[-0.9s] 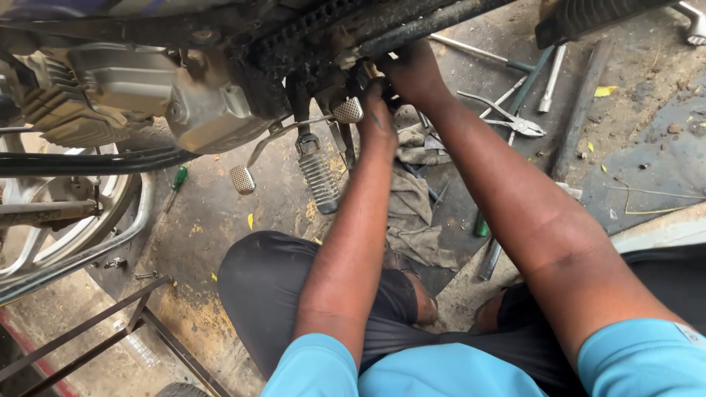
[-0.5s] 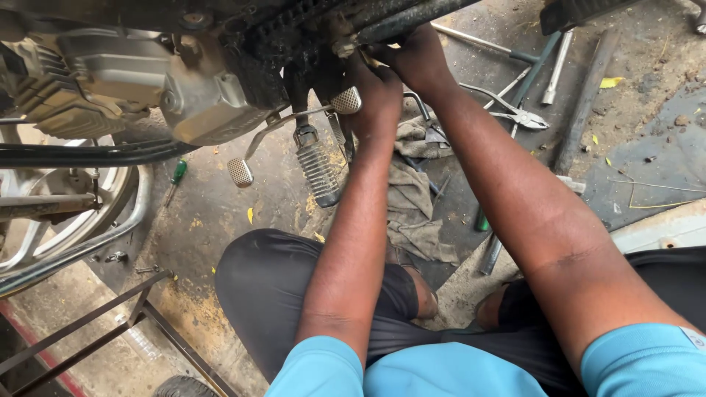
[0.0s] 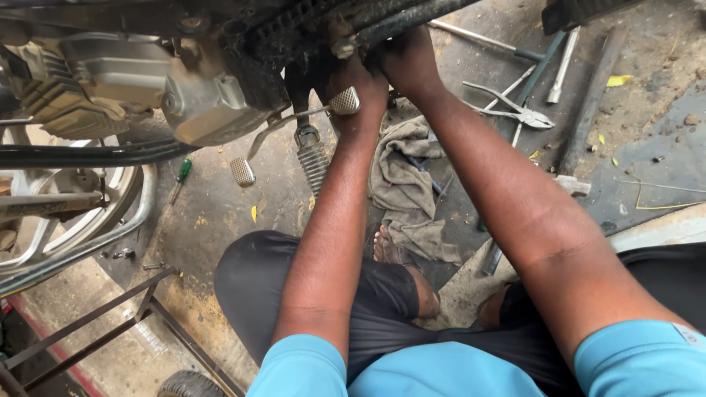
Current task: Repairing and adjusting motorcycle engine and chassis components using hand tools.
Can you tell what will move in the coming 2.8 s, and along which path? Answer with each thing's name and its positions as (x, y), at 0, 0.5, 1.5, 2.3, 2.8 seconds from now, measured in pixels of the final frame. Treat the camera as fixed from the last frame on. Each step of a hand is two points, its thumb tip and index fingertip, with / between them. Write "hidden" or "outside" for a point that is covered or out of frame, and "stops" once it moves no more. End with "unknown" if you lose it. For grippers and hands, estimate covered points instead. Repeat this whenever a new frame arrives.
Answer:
grey-beige cloth rag: (406, 190) (406, 190) (388, 219) (407, 275) (429, 298)
left hand: (374, 62)/(360, 47) (415, 115)/(381, 79) (336, 191)/(364, 163) (399, 268)/(383, 228) (405, 290)/(415, 263)
right hand: (372, 44)/(374, 27) (421, 93)/(433, 83) (375, 182)/(377, 152) outside unknown

